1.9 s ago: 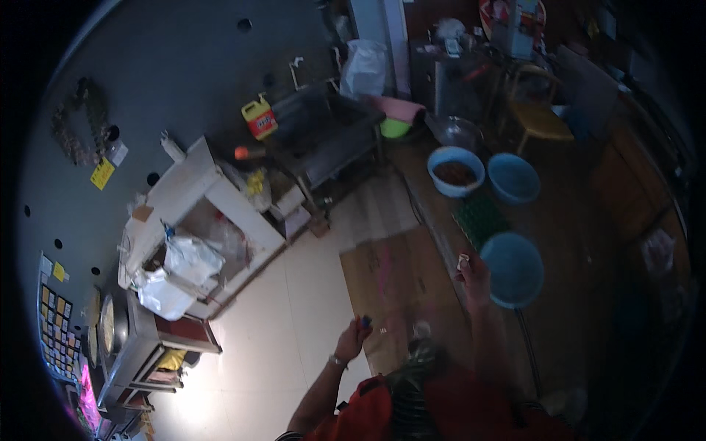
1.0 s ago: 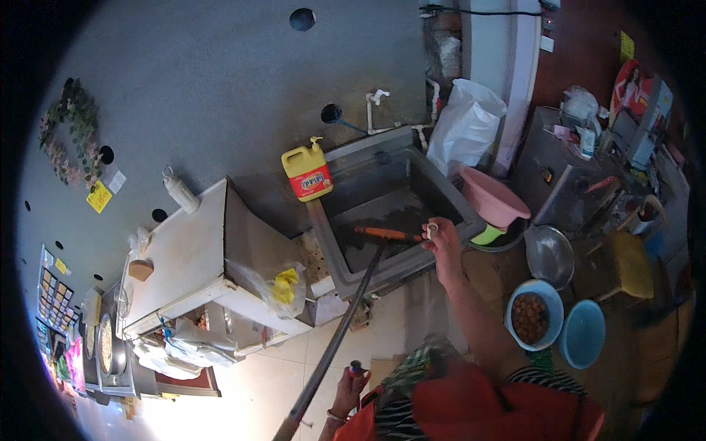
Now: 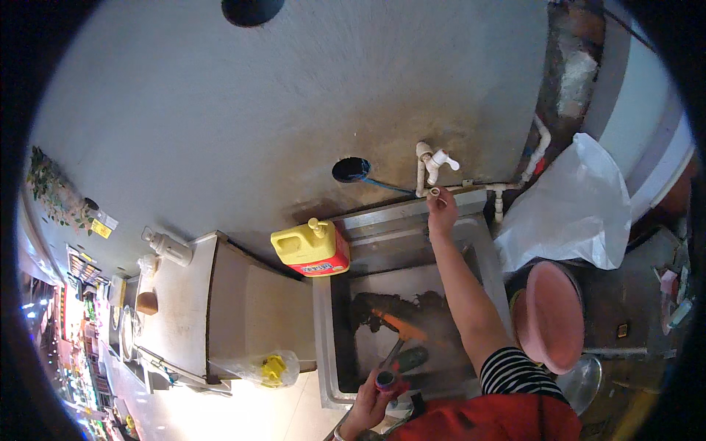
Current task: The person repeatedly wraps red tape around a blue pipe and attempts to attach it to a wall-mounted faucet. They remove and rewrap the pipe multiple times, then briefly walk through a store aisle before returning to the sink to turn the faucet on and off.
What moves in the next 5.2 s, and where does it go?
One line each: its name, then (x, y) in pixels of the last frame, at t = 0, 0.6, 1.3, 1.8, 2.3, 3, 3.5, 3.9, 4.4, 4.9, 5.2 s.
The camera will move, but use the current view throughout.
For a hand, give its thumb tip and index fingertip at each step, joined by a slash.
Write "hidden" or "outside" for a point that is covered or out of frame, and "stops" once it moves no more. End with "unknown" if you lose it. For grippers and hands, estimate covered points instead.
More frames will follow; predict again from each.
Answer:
short blue pipe with red tape: (386, 381) (392, 367) (396, 375) (401, 376) (405, 378) (408, 379) stops
left hand: (391, 387)/(392, 375) (395, 374)/(392, 358) (400, 380)/(400, 371) (405, 383)/(403, 372) (409, 383)/(406, 373) (412, 385)/(406, 373) (416, 384)/(410, 372) (418, 384)/(413, 373) (416, 386)/(411, 375) (409, 390)/(412, 385) (410, 392)/(413, 393)
right hand: (429, 193)/(437, 186) (427, 187)/(428, 183) (428, 183)/(428, 179) (426, 182)/(426, 178) (426, 185)/(426, 180) (417, 182)/(418, 184) (430, 190)/(429, 185) stops

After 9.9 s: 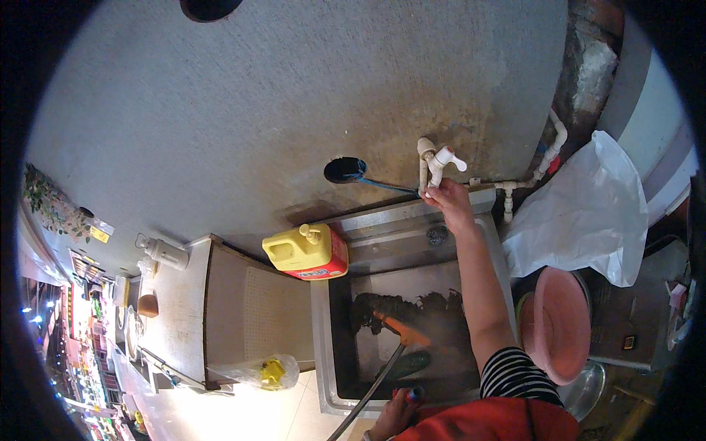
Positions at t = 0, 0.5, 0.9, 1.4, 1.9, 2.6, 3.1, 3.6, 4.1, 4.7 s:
small white plastic faucet nozzle adapter: (430, 190) (430, 189) (431, 188) (430, 189) (430, 187) (442, 220) (448, 255) (447, 245) (446, 214) (439, 194)
short blue pipe with red tape: (415, 395) (414, 395) (413, 397) (415, 395) (414, 394) (364, 361) (417, 352) (364, 372) stops
left hand: (406, 404)/(406, 389) (406, 406)/(404, 391) (408, 407)/(408, 395) (410, 408)/(411, 398) (412, 403)/(411, 390) (391, 361)/(389, 345) (396, 364)/(399, 348) (365, 371)/(370, 352) (443, 216)/(449, 208) (450, 197)/(441, 186)
right hand: (429, 187)/(429, 185) (429, 188)/(426, 183) (426, 189)/(428, 182) (430, 188)/(428, 182) (430, 189)/(431, 180) (448, 214)/(440, 209) (450, 258)/(450, 246) (447, 249)/(453, 238) (447, 221)/(445, 206) (438, 169)/(437, 147)

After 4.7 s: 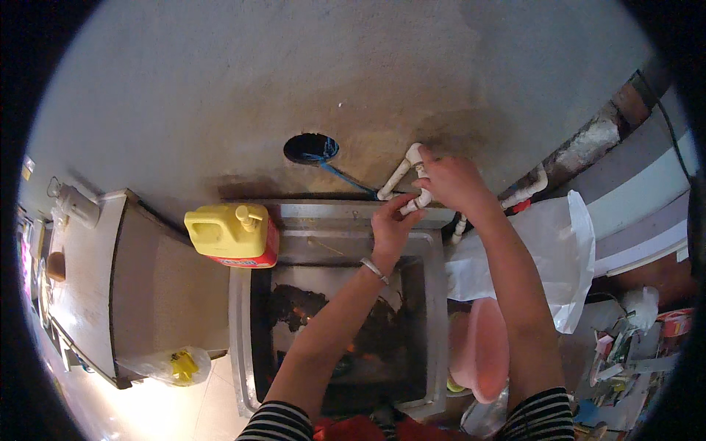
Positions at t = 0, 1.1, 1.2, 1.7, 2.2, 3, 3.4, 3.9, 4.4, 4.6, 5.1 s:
left hand: (422, 213)/(415, 198) (420, 209)/(423, 201) (421, 208)/(422, 200) (423, 210)/(424, 202) (428, 214)/(420, 196) (433, 212)/(423, 194) (423, 211)/(421, 198) (425, 217)/(425, 204) stops
right hand: (422, 180)/(426, 156) (419, 171)/(423, 141) (417, 172)/(421, 141) (418, 172)/(421, 141) (418, 171)/(420, 141) (419, 171)/(419, 143) (418, 170)/(419, 143) (418, 170)/(419, 143) (421, 167)/(420, 151) (423, 170)/(421, 151) (417, 170)/(417, 143)

